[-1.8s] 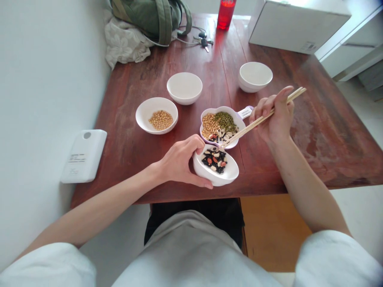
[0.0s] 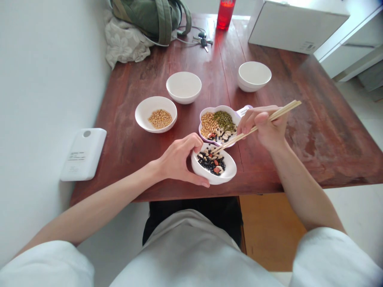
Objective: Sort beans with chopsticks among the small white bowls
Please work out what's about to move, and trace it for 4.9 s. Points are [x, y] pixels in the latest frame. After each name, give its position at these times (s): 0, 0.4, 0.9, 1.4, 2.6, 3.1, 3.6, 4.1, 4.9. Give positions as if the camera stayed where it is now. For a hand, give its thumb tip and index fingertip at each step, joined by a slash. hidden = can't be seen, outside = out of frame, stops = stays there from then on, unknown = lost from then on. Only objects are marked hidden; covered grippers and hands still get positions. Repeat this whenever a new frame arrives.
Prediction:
pair of wooden chopsticks: [256, 128] [262, 127] [260, 129] [249, 137] [262, 114] [251, 117] [252, 116] [253, 116] [256, 117]
right hand: [260, 116]/[245, 136] [272, 111]/[253, 136] [269, 116]/[251, 138] [255, 134]/[235, 147] [275, 102]/[249, 123] [261, 111]/[240, 129] [262, 109]/[242, 130] [263, 108]/[241, 128] [264, 105]/[244, 127]

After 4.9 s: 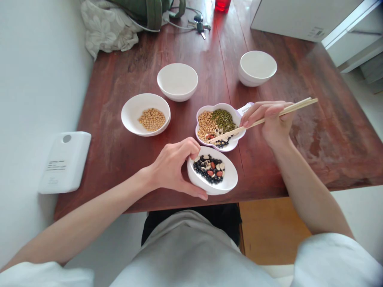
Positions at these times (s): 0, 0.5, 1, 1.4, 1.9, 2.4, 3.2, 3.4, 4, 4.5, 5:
pair of wooden chopsticks: [263, 120] [272, 114] [268, 115] [267, 116] [265, 115] [265, 120] [268, 115] [277, 114] [281, 122] [277, 130] [255, 182]
left hand: [207, 203]/[192, 162] [205, 204]/[191, 162] [206, 203]/[191, 162] [206, 207]/[192, 162] [206, 208]/[192, 162] [206, 204]/[191, 162] [207, 204]/[192, 161] [206, 205]/[192, 161] [204, 201]/[189, 157] [202, 196]/[189, 155] [201, 193]/[188, 154]
right hand: [275, 107]/[247, 130] [302, 85]/[262, 120] [268, 96]/[252, 120] [262, 104]/[251, 123] [262, 105]/[248, 122] [253, 111]/[245, 127] [272, 100]/[256, 121] [289, 95]/[263, 123] [290, 115]/[265, 132] [297, 124]/[268, 140] [259, 207]/[239, 184]

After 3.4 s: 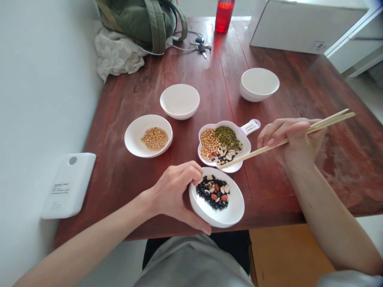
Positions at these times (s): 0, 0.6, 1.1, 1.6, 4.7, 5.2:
pair of wooden chopsticks: [285, 141] [291, 153] [287, 161] [265, 215] [290, 146] [277, 161]
left hand: [211, 238]/[195, 187] [208, 234]/[192, 183] [206, 229]/[192, 179] [206, 225]/[191, 178] [207, 231]/[194, 180] [207, 232]/[195, 181]
right hand: [298, 125]/[270, 147] [301, 150]/[273, 159] [310, 163]/[276, 168] [272, 249]/[247, 216] [278, 142]/[265, 153] unknown

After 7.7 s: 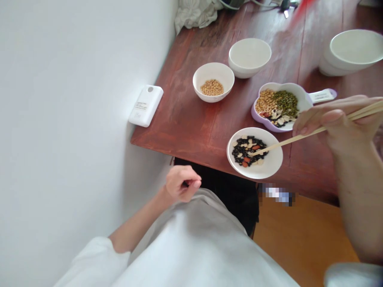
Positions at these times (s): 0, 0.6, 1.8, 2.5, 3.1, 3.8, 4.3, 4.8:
pair of wooden chopsticks: [318, 131] [334, 123] [362, 111] [371, 108] outside outside [360, 91] [368, 101]
white bowl of black beans and peanuts: [255, 153] [255, 153] [255, 153] [255, 153] [251, 151] [254, 145] stops
left hand: [201, 181]/[201, 177] [206, 190]/[208, 181] [237, 191]/[239, 182] [231, 201]/[232, 194] [233, 178]/[261, 124] [232, 164]/[265, 121] [244, 175]/[279, 121] [242, 174]/[265, 114]
right hand: [323, 117]/[302, 131] [322, 115]/[301, 133] [362, 101]/[321, 127] outside/[347, 120] outside outside/[369, 93] outside/[378, 88] outside/[333, 121]

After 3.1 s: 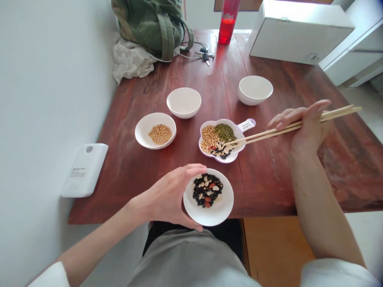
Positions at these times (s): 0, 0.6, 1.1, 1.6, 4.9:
pair of wooden chopsticks: [291, 128] [278, 127] [266, 128] [261, 160] hidden
white bowl of black beans and peanuts: [208, 197] [210, 188] stops
shallow white bowl: [184, 103] [184, 103] [184, 103] [184, 103] [166, 174]
left hand: [199, 233]/[208, 170] [194, 217]/[211, 165] [207, 227]/[219, 166] [207, 225]/[207, 163] [179, 198]/[161, 156]
right hand: [337, 96]/[283, 130] [296, 107]/[269, 134] [295, 99]/[275, 125] [283, 158]/[249, 172] unknown

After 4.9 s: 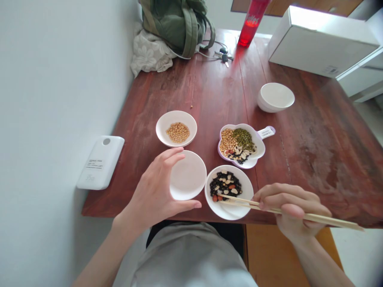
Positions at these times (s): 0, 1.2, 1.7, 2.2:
pair of wooden chopsticks: hidden [268, 153] [270, 198] [247, 206]
shallow white bowl: [186, 175] [193, 156] [197, 156] [197, 156]
red-skinned peanut: hidden [201, 157] [193, 150] [193, 150]
left hand: [198, 200]/[186, 157] [190, 171]/[196, 131] [197, 143]/[209, 135] [196, 146]/[208, 137]

